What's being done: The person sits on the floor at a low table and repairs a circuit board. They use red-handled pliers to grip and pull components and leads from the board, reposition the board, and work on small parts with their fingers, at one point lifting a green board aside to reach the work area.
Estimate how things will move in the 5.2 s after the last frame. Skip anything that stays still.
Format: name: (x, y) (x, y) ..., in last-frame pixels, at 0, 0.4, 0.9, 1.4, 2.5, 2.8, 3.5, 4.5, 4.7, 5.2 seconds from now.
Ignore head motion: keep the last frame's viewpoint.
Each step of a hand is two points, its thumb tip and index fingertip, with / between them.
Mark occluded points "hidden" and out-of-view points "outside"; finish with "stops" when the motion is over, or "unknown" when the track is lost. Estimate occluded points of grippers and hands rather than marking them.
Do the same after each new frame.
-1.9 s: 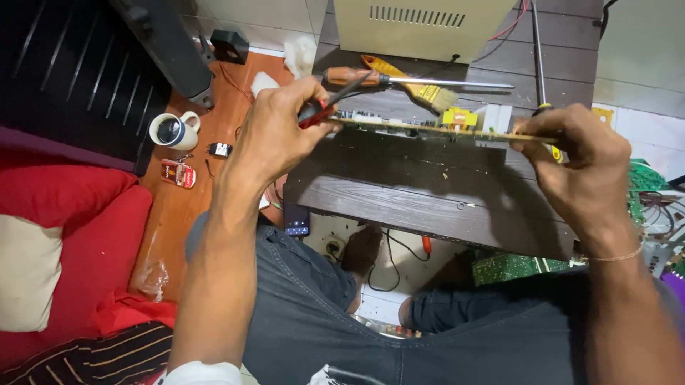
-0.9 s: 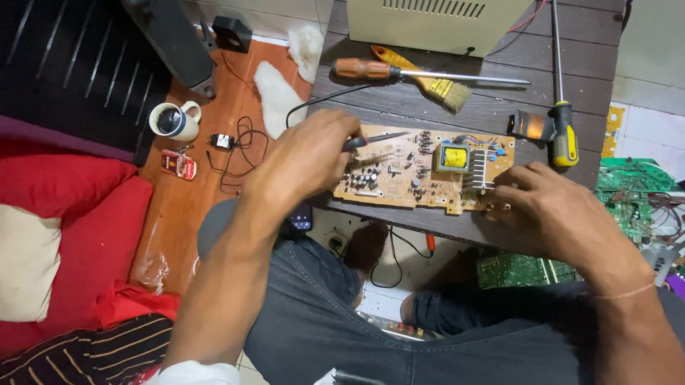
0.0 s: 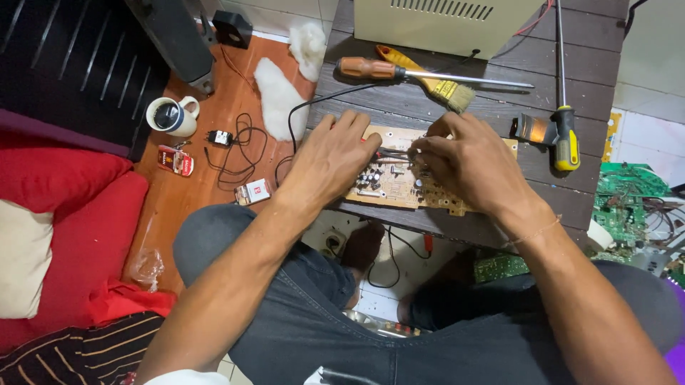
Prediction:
tan circuit board with green underside: (422, 169) (427, 172) (432, 171) (430, 171) (435, 176) (439, 176) (439, 173) stops
red-handled needle-nose pliers: (379, 153) (379, 153) (389, 159) (386, 158) (395, 160) (402, 165) (396, 160) (404, 155) (406, 150) (416, 144)
left hand: (365, 139)/(373, 140) (365, 140)/(371, 140) (372, 144)/(378, 144) (371, 141)/(376, 138) (385, 143)/(392, 143) (399, 163)/(392, 155) (392, 167)/(395, 151) (401, 159)/(395, 144) (406, 153)/(395, 140) (407, 145)/(408, 132)
right hand: (429, 157)/(423, 152) (431, 159)/(426, 157) (434, 160)/(435, 155) (433, 159)/(432, 154) (439, 170)/(442, 155) (441, 167)/(444, 157) (441, 166)/(443, 154) (442, 164)/(443, 159) (444, 160)/(443, 157) (450, 161)/(448, 156)

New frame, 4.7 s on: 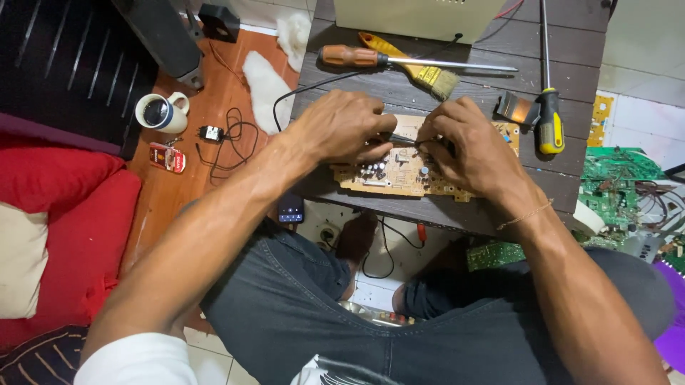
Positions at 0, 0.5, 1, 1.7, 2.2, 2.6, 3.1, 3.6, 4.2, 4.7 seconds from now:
red-handled needle-nose pliers: (389, 137) (398, 130) (396, 128) (375, 132) (371, 136) (381, 126) (384, 125) (387, 130) (395, 125) (421, 126)
left hand: (388, 140)/(377, 128) (389, 131)/(390, 118) (387, 132)/(384, 120) (378, 143)/(372, 109) (358, 148)/(361, 121) (374, 127)/(371, 113) (379, 130)/(376, 114) (390, 136)/(372, 116) (397, 131)/(367, 116) (395, 97)/(375, 107)
right hand: (425, 145)/(425, 142) (431, 145)/(429, 140) (432, 148)/(431, 141) (429, 143)/(430, 138) (426, 142)/(428, 137) (428, 142)/(431, 140) (426, 143)/(431, 139) (428, 143)/(431, 140) (432, 137)/(433, 136) (434, 137)/(434, 130)

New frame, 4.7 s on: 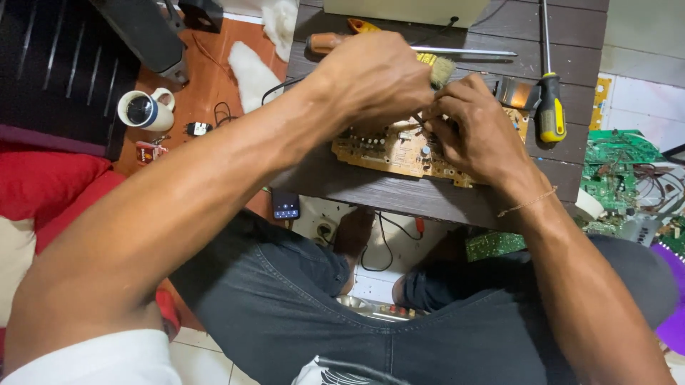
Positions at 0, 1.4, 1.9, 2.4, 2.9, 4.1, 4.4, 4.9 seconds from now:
red-handled needle-nose pliers: (416, 115) (400, 111) (420, 113) (388, 122) stops
left hand: (389, 86)/(367, 97) (392, 91)/(373, 85) (416, 84)/(389, 88) (383, 127)/(374, 101) (388, 130)/(375, 105) (373, 133)/(366, 104) (374, 127)/(368, 101) (383, 130)/(373, 100)
right hand: (430, 127)/(430, 120) (433, 131)/(436, 129) (438, 129)/(437, 123) (434, 146)/(435, 127) (434, 138)/(435, 128) stops

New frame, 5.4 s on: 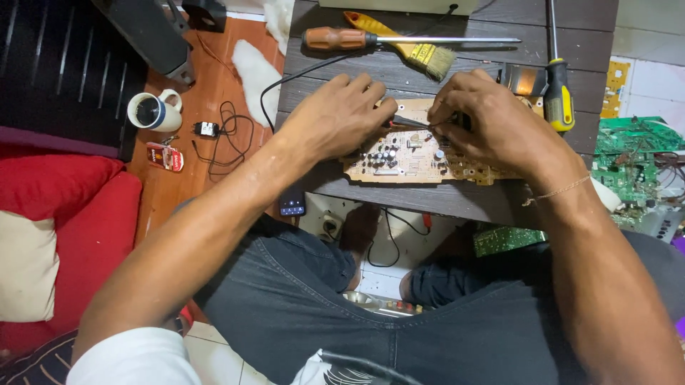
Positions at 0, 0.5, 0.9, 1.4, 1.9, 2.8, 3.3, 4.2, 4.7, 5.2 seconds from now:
red-handled needle-nose pliers: (394, 119) (405, 111) (393, 116) (392, 123) (410, 110) (381, 95) (391, 80) (399, 87) (322, 66) (314, 61)
small dark electronic component: hidden hidden hidden hidden hidden hidden hidden (422, 98) (331, 81) (331, 97)
left hand: (376, 114)/(378, 101) (391, 94)/(372, 102) (392, 122)/(376, 95) (396, 134)/(371, 111) (403, 82)/(378, 89) (364, 86)/(354, 81) (412, 100)/(400, 91) (414, 105)/(408, 116) (319, 81)/(319, 83) (304, 81)/(310, 78)
right hand: (443, 134)/(442, 125) (443, 130)/(440, 125) (442, 132)/(440, 123) (438, 131)/(437, 129) (443, 128)/(440, 123) (436, 132)/(430, 121) (426, 125)/(421, 103) (428, 115)/(426, 93) (464, 102)/(459, 92) (467, 108)/(467, 105)

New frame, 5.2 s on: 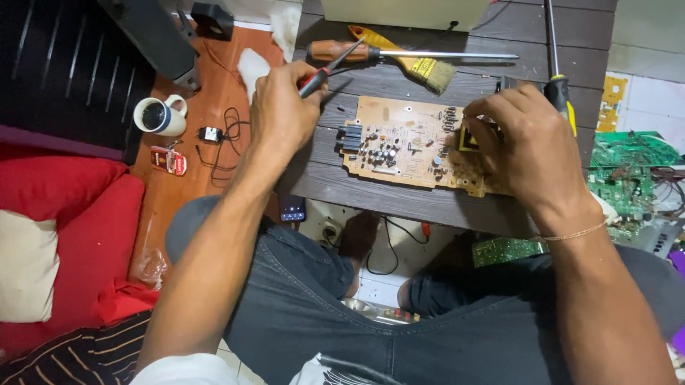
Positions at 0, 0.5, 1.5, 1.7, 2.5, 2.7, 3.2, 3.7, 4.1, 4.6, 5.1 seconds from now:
red-handled needle-nose pliers: (324, 73) (376, 116) (400, 128) (400, 131) (400, 130) (398, 130) (397, 136) (395, 135) (395, 139) stops
left hand: (314, 91)/(320, 89) (365, 127)/(362, 107) (383, 114)/(382, 111) (387, 116)/(383, 113) (385, 115)/(386, 111) (371, 121)/(380, 114) (369, 120)/(377, 114) (368, 124)/(388, 94) (362, 130)/(385, 101) (366, 132)/(378, 100) (373, 133)/(385, 91)
right hand: (475, 123)/(475, 120) (439, 150)/(442, 135) (449, 149)/(446, 141) (449, 149)/(450, 140) (453, 147)/(450, 139) (451, 146)/(451, 140) (449, 153)/(451, 144) (452, 150)/(448, 143) stops

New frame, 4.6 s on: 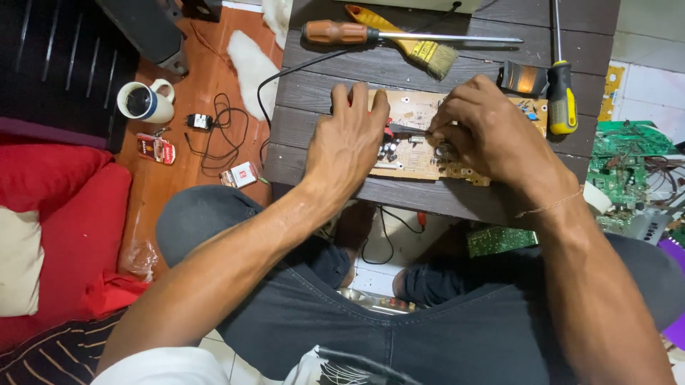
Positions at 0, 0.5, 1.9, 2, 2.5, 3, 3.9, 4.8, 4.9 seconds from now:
tan circuit board with green underside: (439, 136) (439, 136) (435, 130) (436, 130) (436, 127) (437, 126) (434, 122) (440, 122) (440, 121)
red-handled needle-nose pliers: (390, 128) (392, 129) (413, 141) (415, 141) (411, 143) (408, 139) (409, 130) (423, 121) (428, 117)
left hand: (359, 120)/(371, 87) (366, 121)/(378, 77) (403, 154)/(383, 158) (409, 154)/(388, 161) (408, 156)/(386, 147) (413, 147)/(391, 139) (405, 147)/(390, 125) (404, 127)/(395, 131) (405, 119)/(398, 125)
right hand: (443, 133)/(442, 131) (443, 135)/(441, 131) (433, 124)/(434, 120) (431, 124)/(433, 121) (434, 125)/(435, 121) (438, 116)/(439, 115) (435, 115)/(438, 105) (444, 109)/(443, 104) (445, 109)/(444, 105)

